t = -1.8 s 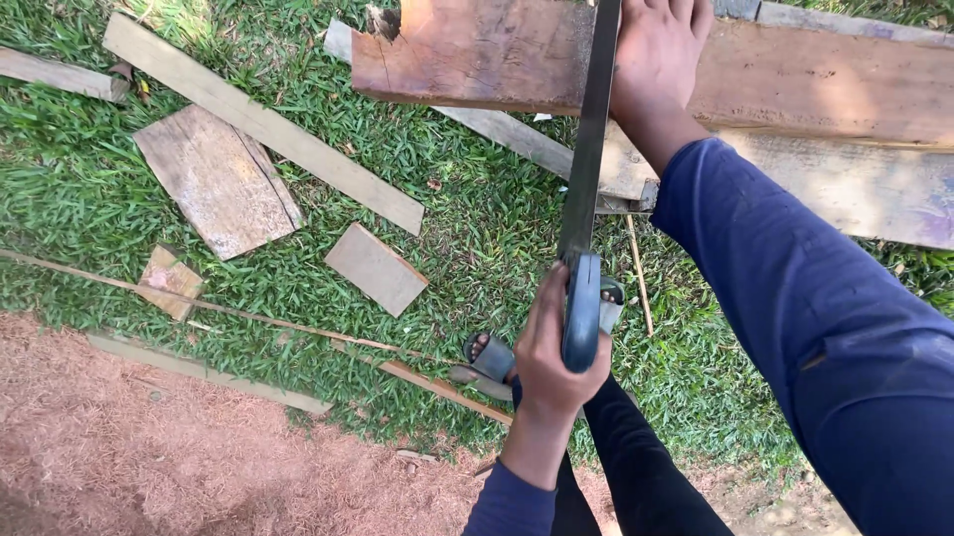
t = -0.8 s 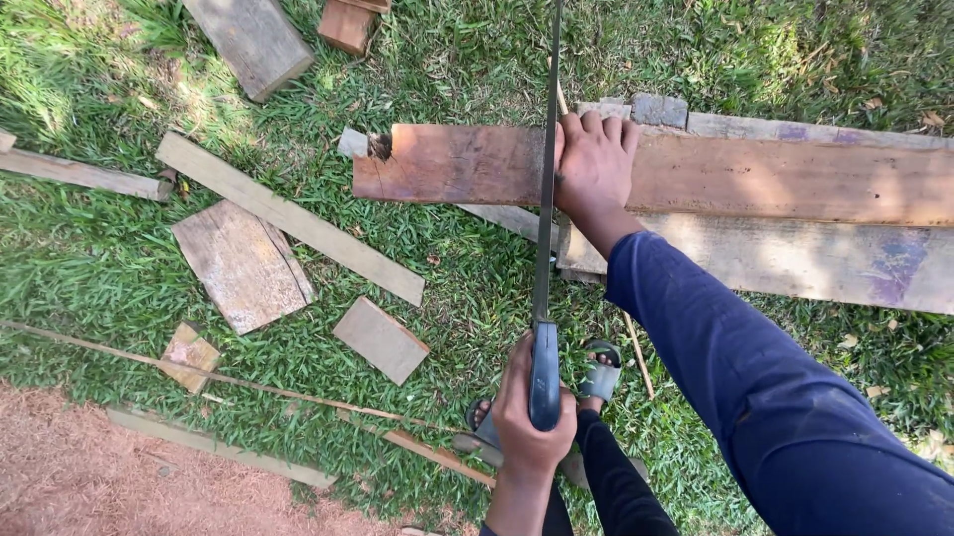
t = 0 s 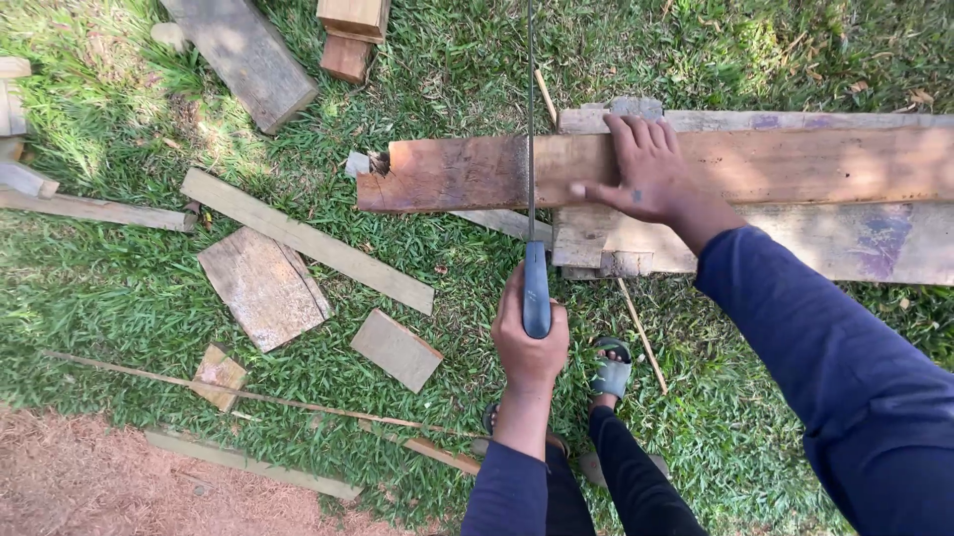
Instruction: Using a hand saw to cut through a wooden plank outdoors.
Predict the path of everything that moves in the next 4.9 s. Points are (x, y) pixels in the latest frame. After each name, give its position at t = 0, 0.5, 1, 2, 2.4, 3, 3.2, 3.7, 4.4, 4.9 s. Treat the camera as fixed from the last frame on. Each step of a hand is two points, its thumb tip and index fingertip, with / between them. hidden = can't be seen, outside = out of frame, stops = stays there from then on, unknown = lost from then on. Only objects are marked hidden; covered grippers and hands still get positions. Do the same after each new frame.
hand saw with blue-grey handle: (532, 201) (540, 185) (544, 199) (537, 246) (537, 283) (540, 214) (537, 245) (539, 189) (541, 180) (543, 179)
left hand: (546, 301)/(521, 259) (553, 298)/(524, 262) (571, 292)/(532, 275) (568, 334)/(553, 341) (568, 372)/(555, 378) (568, 304)/(558, 308) (564, 336)/(555, 337) (566, 281)/(556, 281) (563, 278)/(556, 280) (561, 282)/(532, 238)
right hand: (585, 176)/(606, 110) (602, 144)/(617, 148) (604, 144)/(624, 156) (603, 129)/(624, 144) stops

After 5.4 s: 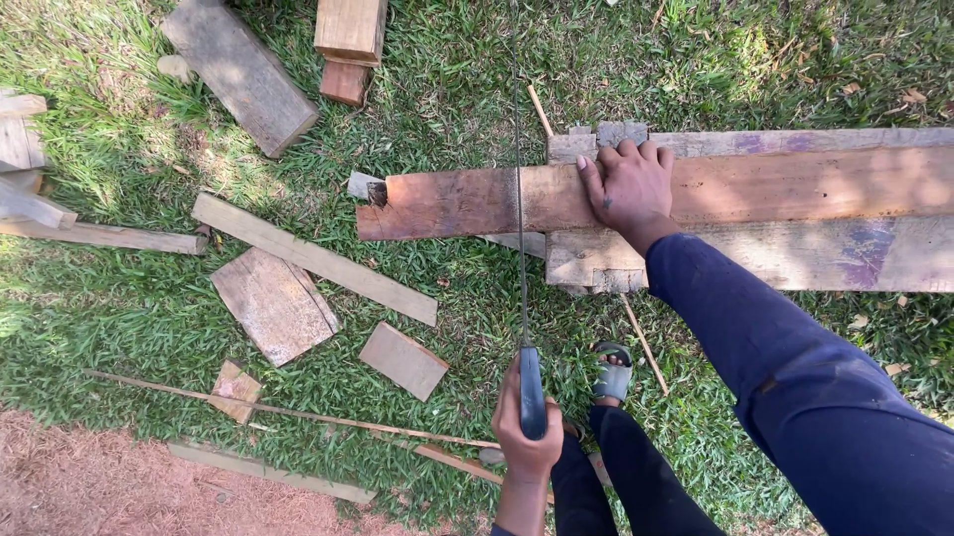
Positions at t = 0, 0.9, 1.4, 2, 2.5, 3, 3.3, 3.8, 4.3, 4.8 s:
hand saw with blue-grey handle: (523, 295) (519, 212) (522, 267) (521, 203) (520, 286) (517, 198) (521, 258) (520, 224) (519, 231) (523, 216)
left hand: (545, 400)/(519, 357) (554, 306)/(511, 262) (545, 374)/(516, 324) (543, 307)/(514, 260) (542, 387)/(515, 336) (538, 293)/(511, 250) (542, 354)/(515, 308) (542, 324)/(513, 278) stops
right hand: (581, 160)/(602, 170) (580, 163)/(601, 171) (579, 163)/(601, 171) (581, 162)/(603, 171) (581, 164)/(602, 173) (581, 164)/(603, 173) (581, 165)/(602, 175) (579, 165)/(601, 176) (579, 166)/(601, 173) (627, 161)/(640, 171)

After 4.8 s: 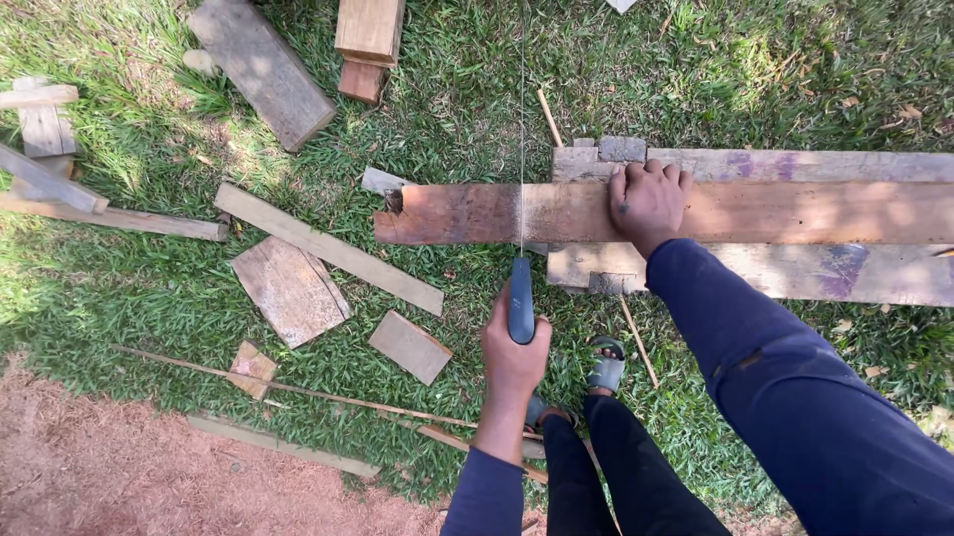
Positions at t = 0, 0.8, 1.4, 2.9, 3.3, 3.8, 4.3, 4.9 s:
hand saw with blue-grey handle: (522, 220) (528, 223) (526, 290) (525, 286) (529, 248) (529, 242) (531, 242) (526, 284)
left hand: (540, 315)/(514, 273) (544, 318)/(517, 273) (538, 388)/(515, 333) (538, 384)/(516, 329) (543, 344)/(518, 294) (543, 341)/(519, 292) (542, 341)/(520, 291) (537, 388)/(515, 334)
right hand: (620, 168)/(633, 177) (624, 169)/(636, 177) (627, 168)/(639, 178) (625, 162)/(637, 173) (625, 161)/(637, 174) (626, 160)/(638, 175) (579, 239)/(592, 154) (583, 233)/(591, 157)

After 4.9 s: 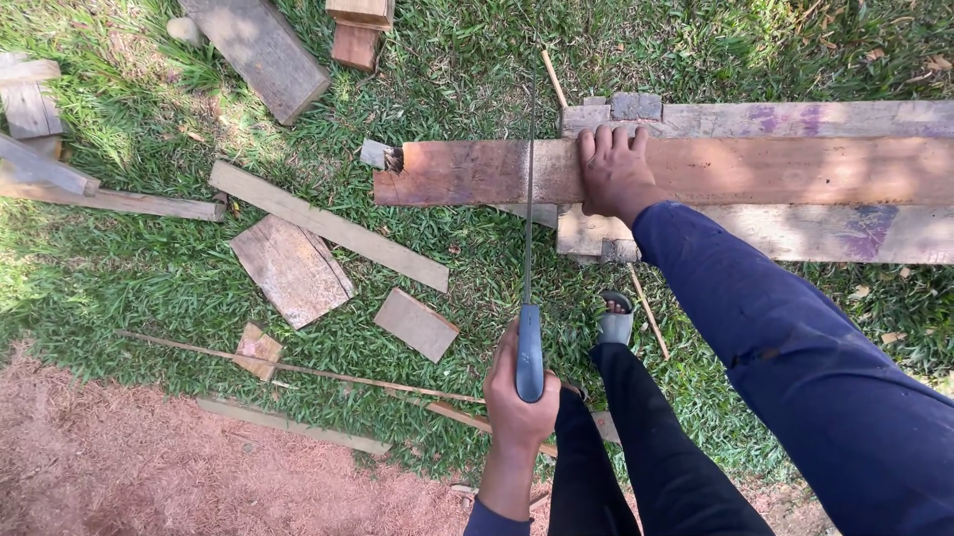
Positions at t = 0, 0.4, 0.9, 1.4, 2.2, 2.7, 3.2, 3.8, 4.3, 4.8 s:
hand saw with blue-grey handle: (528, 265) (535, 216) (530, 223) (532, 248) (532, 244) (528, 226) (525, 223) (523, 201) (531, 258) (525, 182)
left hand: (542, 368)/(518, 315) (551, 320)/(526, 273) (549, 322)/(522, 275) (550, 351)/(522, 300) (546, 344)/(521, 293) (546, 343)/(519, 291) (541, 338)/(511, 290) (540, 291)/(514, 246) (546, 376)/(517, 324) (541, 283)/(518, 236)
right hand: (585, 211)/(592, 133) (589, 211)/(591, 134) (587, 219)/(588, 138) (586, 212)/(579, 125) (584, 211)/(582, 128) (538, 136)/(548, 137) stops

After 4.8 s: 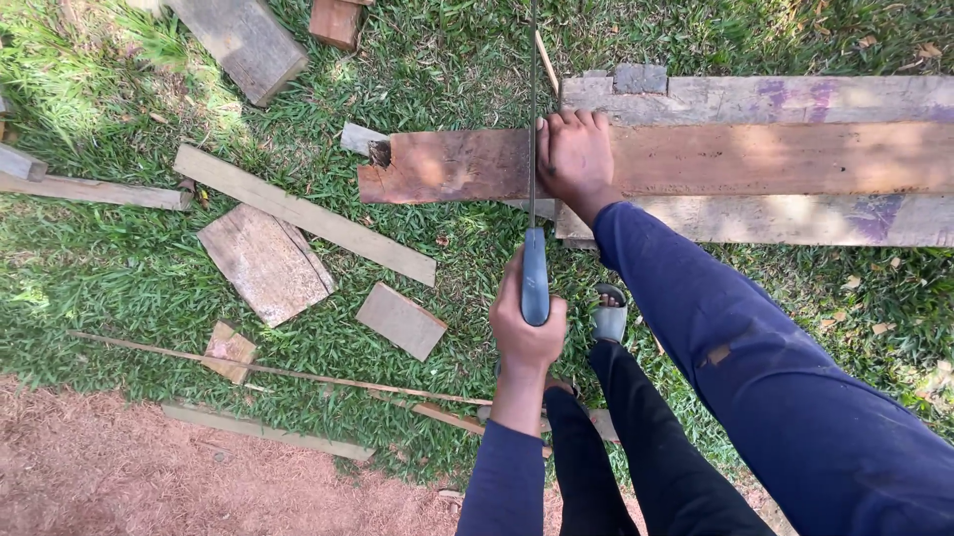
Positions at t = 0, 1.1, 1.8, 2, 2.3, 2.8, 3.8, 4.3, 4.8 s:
hand saw with blue-grey handle: (532, 186) (533, 183) (528, 253) (532, 265) (530, 162) (528, 162) (534, 253) (542, 178) (540, 276)
left hand: (549, 296)/(523, 244) (549, 294)/(523, 242) (546, 371)/(518, 318) (550, 388)/(522, 334) (544, 267)/(519, 220) (548, 269)/(522, 223) (550, 359)/(525, 307) (556, 278)/(530, 232) (557, 384)/(534, 333)
right hand: (541, 131)/(550, 134) (540, 127)/(550, 133) (586, 136)/(602, 137) (586, 136)/(601, 137) (585, 135)/(600, 138) (580, 141)/(595, 131) (578, 211)/(588, 128) (577, 221)/(581, 126) (581, 214)/(578, 131)

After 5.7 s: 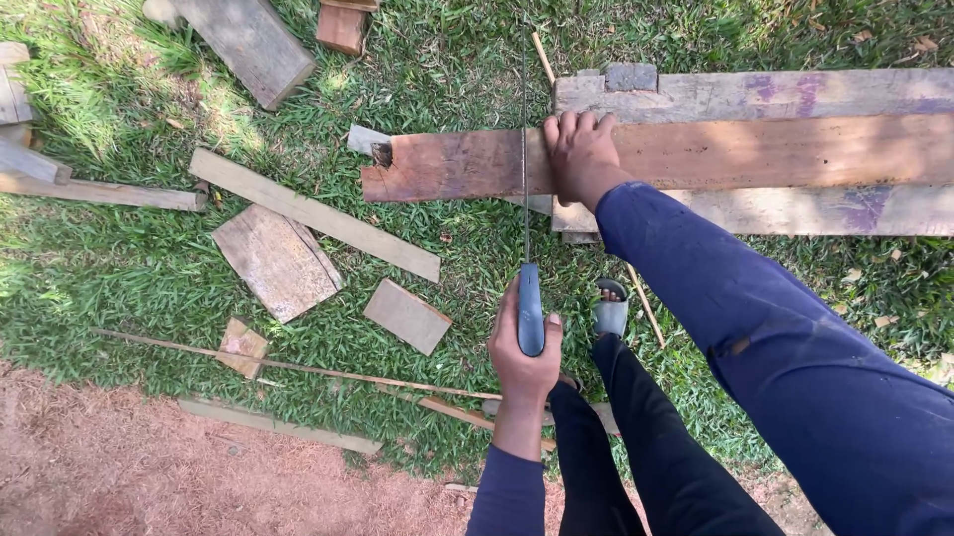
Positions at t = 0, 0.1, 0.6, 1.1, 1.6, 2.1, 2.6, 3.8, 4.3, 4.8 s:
hand saw with blue-grey handle: (526, 223) (523, 227) (523, 223) (523, 206) (523, 177) (522, 165) (521, 228) (516, 147) (522, 264) (516, 136)
left hand: (551, 317)/(518, 277) (545, 328)/(517, 284) (539, 325)/(512, 282) (541, 306)/(515, 262) (540, 280)/(515, 239) (542, 267)/(514, 223) (540, 335)/(513, 288) (535, 243)/(510, 203) (540, 374)/(514, 327) (532, 228)/(505, 189)

